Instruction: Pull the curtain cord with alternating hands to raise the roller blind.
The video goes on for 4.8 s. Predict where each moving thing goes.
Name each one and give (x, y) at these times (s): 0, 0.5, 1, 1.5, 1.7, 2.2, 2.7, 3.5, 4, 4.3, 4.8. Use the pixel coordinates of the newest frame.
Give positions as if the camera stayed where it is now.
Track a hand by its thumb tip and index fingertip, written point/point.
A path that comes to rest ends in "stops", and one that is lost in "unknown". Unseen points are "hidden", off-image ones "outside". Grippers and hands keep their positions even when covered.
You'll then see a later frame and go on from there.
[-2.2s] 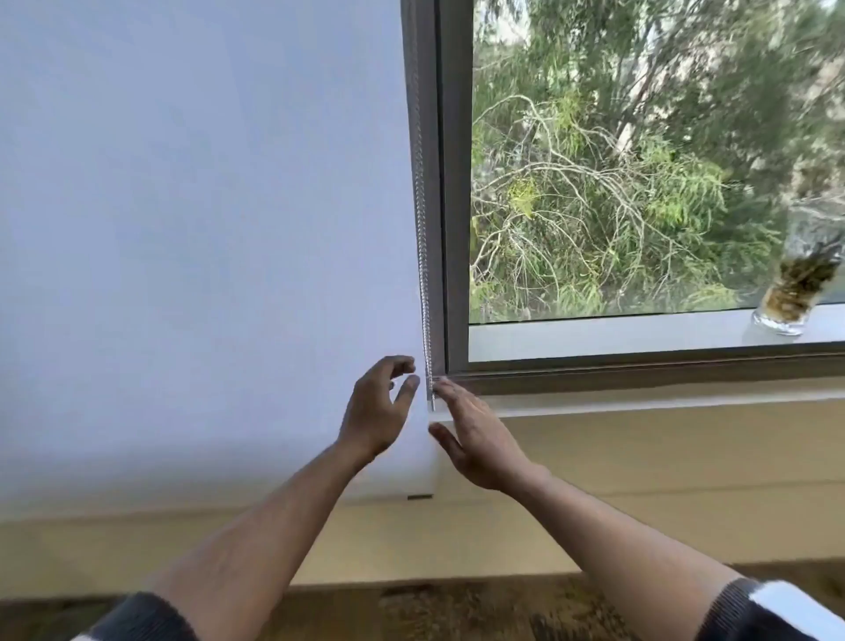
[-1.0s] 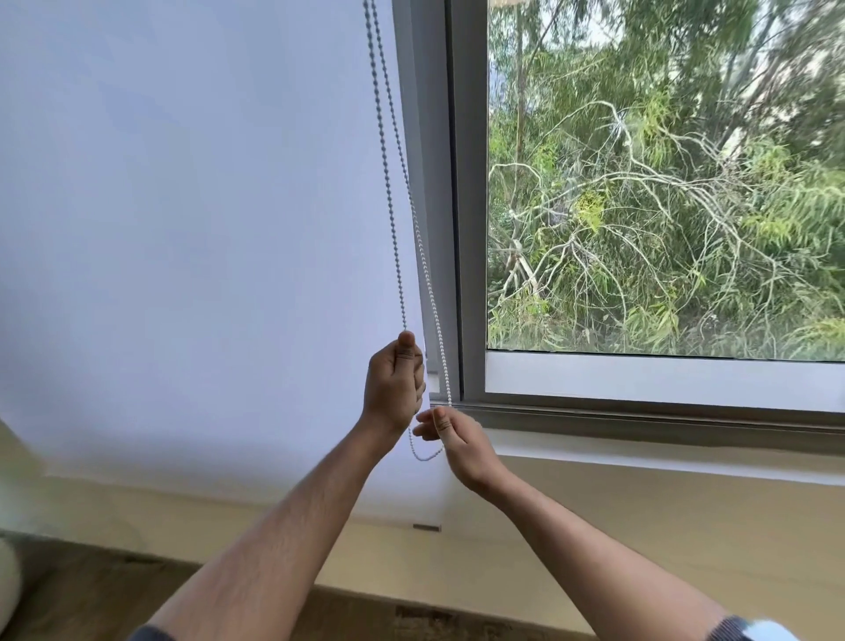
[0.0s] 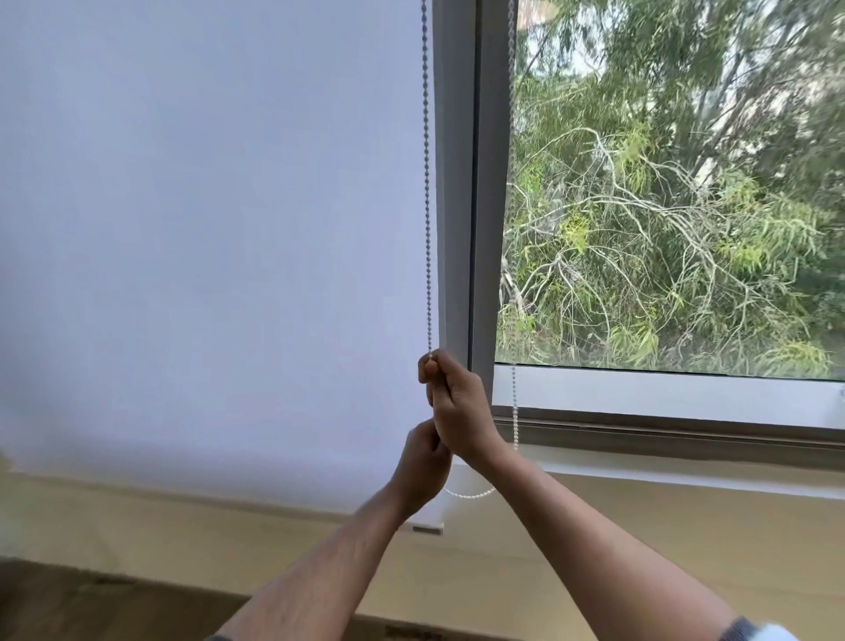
white beaded cord loop: (429, 264) (402, 256) (430, 259) (433, 293) (407, 251) (433, 222) (440, 241) (431, 231) (451, 224) (435, 230) (454, 216)
white roller blind: (218, 251) (200, 247) (178, 238) (169, 252) (154, 240) (161, 208) (157, 194) (173, 174) (170, 134) (153, 114) (136, 86)
left hand: (445, 439)/(459, 457) (384, 308)/(418, 326) (401, 340)/(379, 397) (406, 420)/(394, 470) (412, 429)/(393, 470) (414, 254)/(431, 319) (431, 372)/(430, 434) (405, 362)/(424, 382) (411, 251)/(406, 316) (421, 312)/(418, 373) (464, 386)/(456, 443)
right hand: (435, 371)/(427, 382) (403, 434)/(393, 436) (422, 461)/(416, 463) (394, 344)/(367, 337) (396, 369)/(378, 376) (443, 444)/(431, 443) (457, 489)/(428, 462) (416, 363)/(413, 369) (434, 457)/(427, 464) (451, 408)/(429, 413) (439, 279)/(425, 289)

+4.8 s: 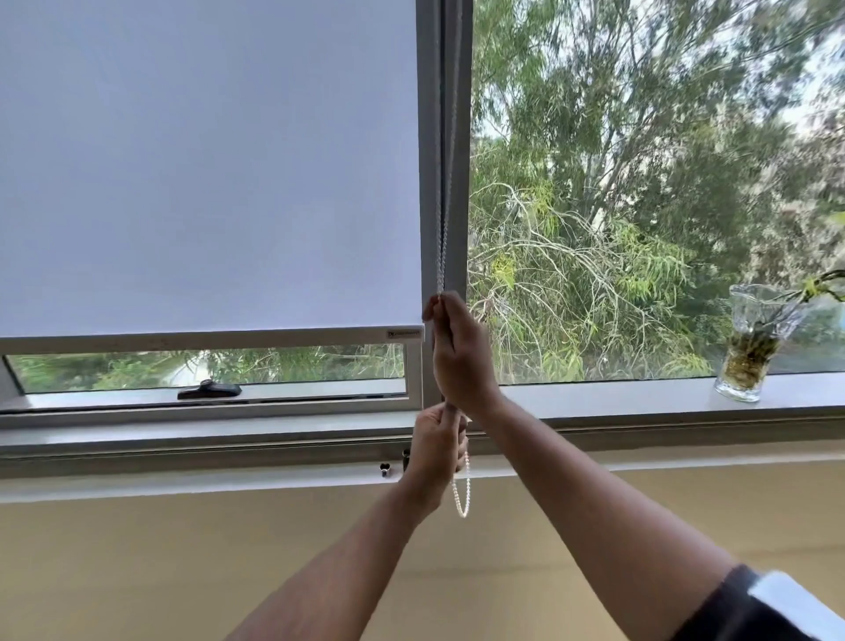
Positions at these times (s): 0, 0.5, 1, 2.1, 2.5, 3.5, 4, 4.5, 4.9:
white beaded cord loop: (442, 264) (418, 237) (425, 245) (439, 243) (431, 225) (433, 178) (411, 142) (411, 104) (436, 118)
white roller blind: (209, 173) (194, 145) (186, 105) (172, 57) (162, 11) outside outside outside outside
left hand: (458, 393)/(461, 435) (410, 275)/(450, 307) (430, 331)/(432, 380) (410, 268)/(436, 271) (417, 217)/(426, 266) (364, 181)/(416, 211) outside (413, 123)/(430, 158) (420, 168)/(410, 202)
right hand: (441, 310)/(429, 318) (422, 397)/(417, 402) (447, 405)/(428, 401) (446, 342)/(434, 348) (435, 398)/(426, 404) (431, 139)/(417, 133) (428, 230)/(418, 237) (459, 75)/(429, 84) outside

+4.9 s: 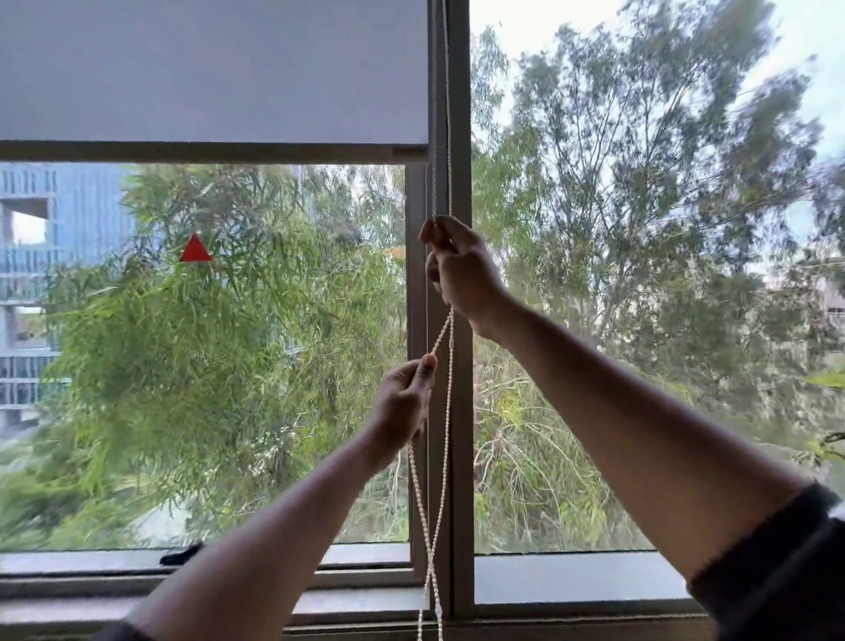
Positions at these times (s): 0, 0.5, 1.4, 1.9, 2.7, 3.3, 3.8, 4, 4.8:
white beaded cord loop: (446, 324) (415, 305) (448, 278) (418, 274) (427, 198) (420, 212) (405, 186) (416, 176) (419, 153)
white roller blind: (214, 81) (218, 48) outside outside outside outside outside outside outside
left hand: (433, 357)/(424, 386) (379, 202)/(425, 227) (450, 293)/(449, 319) (371, 230)/(418, 253) (426, 204)/(434, 227) (415, 277)/(429, 307) (410, 77)/(436, 108) (413, 101)/(414, 129) (433, 201)/(435, 229)
right hand: (440, 246)/(420, 247) (422, 345)/(406, 348) (448, 170)/(425, 163) (419, 243)/(405, 256) (446, 293)/(422, 284) (413, 171)/(395, 168) (411, 244)/(394, 240) (419, 256)/(401, 252) (418, 129)/(391, 106)

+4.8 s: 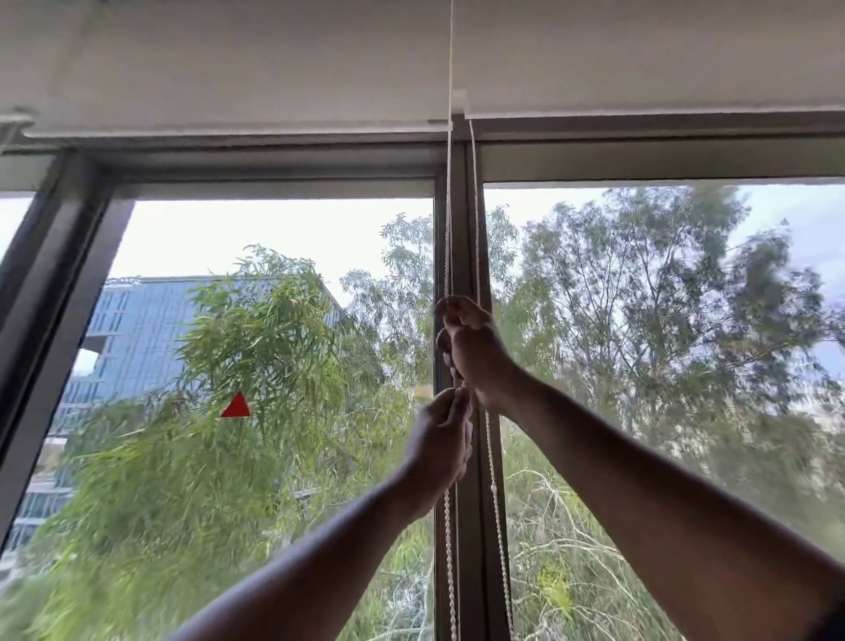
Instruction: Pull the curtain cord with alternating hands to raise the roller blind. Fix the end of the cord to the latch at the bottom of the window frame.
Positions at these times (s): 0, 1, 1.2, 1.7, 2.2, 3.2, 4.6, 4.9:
white beaded cord loop: (454, 350) (453, 453) (450, 537) outside outside outside outside outside
left hand: (467, 391)/(470, 418) (462, 547)/(465, 587) outside outside outside outside outside outside
right hand: (452, 328)/(431, 316) (450, 496)/(434, 486) (443, 587)/(428, 590) outside outside outside outside outside

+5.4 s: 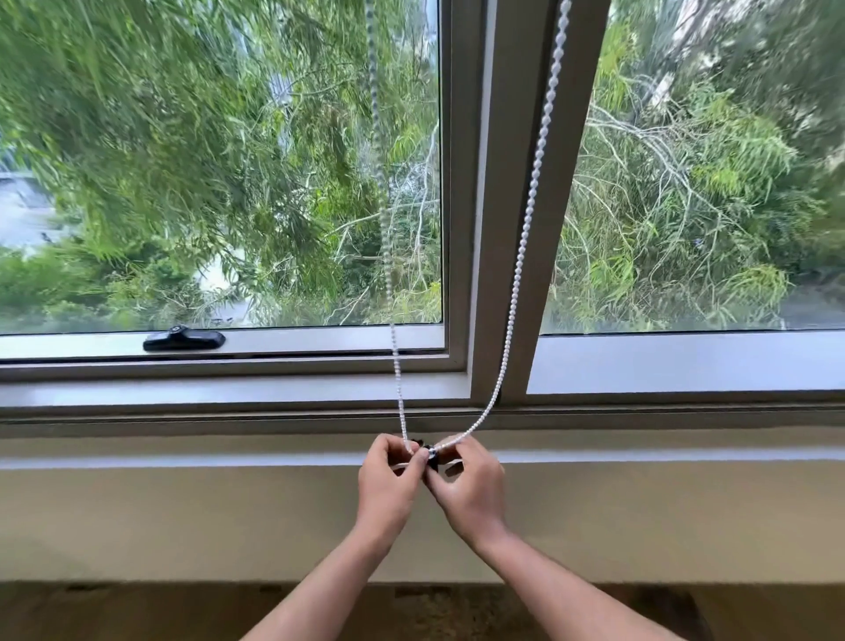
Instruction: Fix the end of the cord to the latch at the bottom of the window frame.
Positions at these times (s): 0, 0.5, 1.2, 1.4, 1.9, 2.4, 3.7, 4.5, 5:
white beaded cord loop: (515, 278) (483, 258) (503, 269) (502, 269) (434, 252) (482, 278) (402, 261) (374, 265) (372, 265)
black cord latch body: (428, 457) (424, 456) (414, 469) (414, 472) (419, 463) (410, 456) (372, 450) (361, 453) (374, 458)
small silver latch cap: hidden hidden hidden hidden hidden hidden (414, 446) (425, 448) (382, 441)
left hand: (422, 453)/(413, 457) (421, 444)/(438, 443) (410, 450)/(434, 461) (405, 455)/(427, 462) (421, 446)/(449, 425) (407, 440)/(436, 419) (368, 441)/(391, 442) (357, 445)/(381, 444) (372, 441)/(396, 435)
right hand: (421, 463)/(433, 460) (411, 460)/(427, 454) (435, 438)/(429, 445) (436, 442)/(427, 450) (443, 453)/(442, 467) (444, 414)/(432, 420) (431, 444)/(428, 431) (423, 453)/(412, 444) (394, 448)/(383, 429)

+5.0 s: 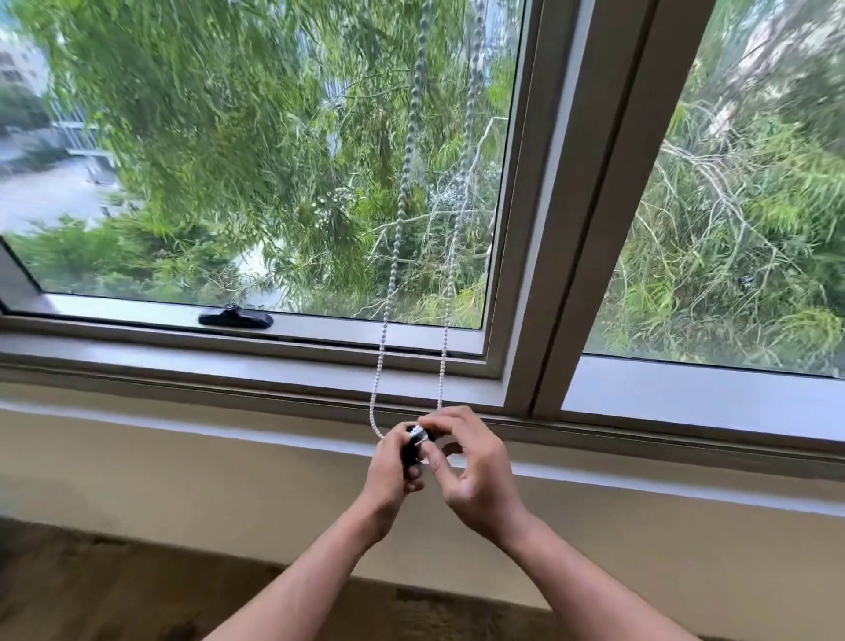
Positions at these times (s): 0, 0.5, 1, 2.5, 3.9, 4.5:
white beaded cord loop: (425, 264) (484, 254) (532, 254) (565, 277) (518, 245) (517, 239)
black cord latch body: (411, 449) (420, 455) (433, 454) (442, 454) (448, 467) (464, 465)
small silver latch cap: (419, 435) (432, 435) (441, 442) (451, 442) (461, 456) (477, 450)
left hand: (406, 434)/(430, 432) (412, 439)/(436, 441) (445, 474)/(456, 446) (450, 462)/(457, 428) (469, 474)/(456, 477) (474, 478)/(483, 468)
right hand: (429, 444)/(421, 423) (444, 436)/(431, 419) (459, 444)/(438, 431) (483, 452)/(453, 427) (469, 469)/(466, 449) (477, 464)/(473, 450)

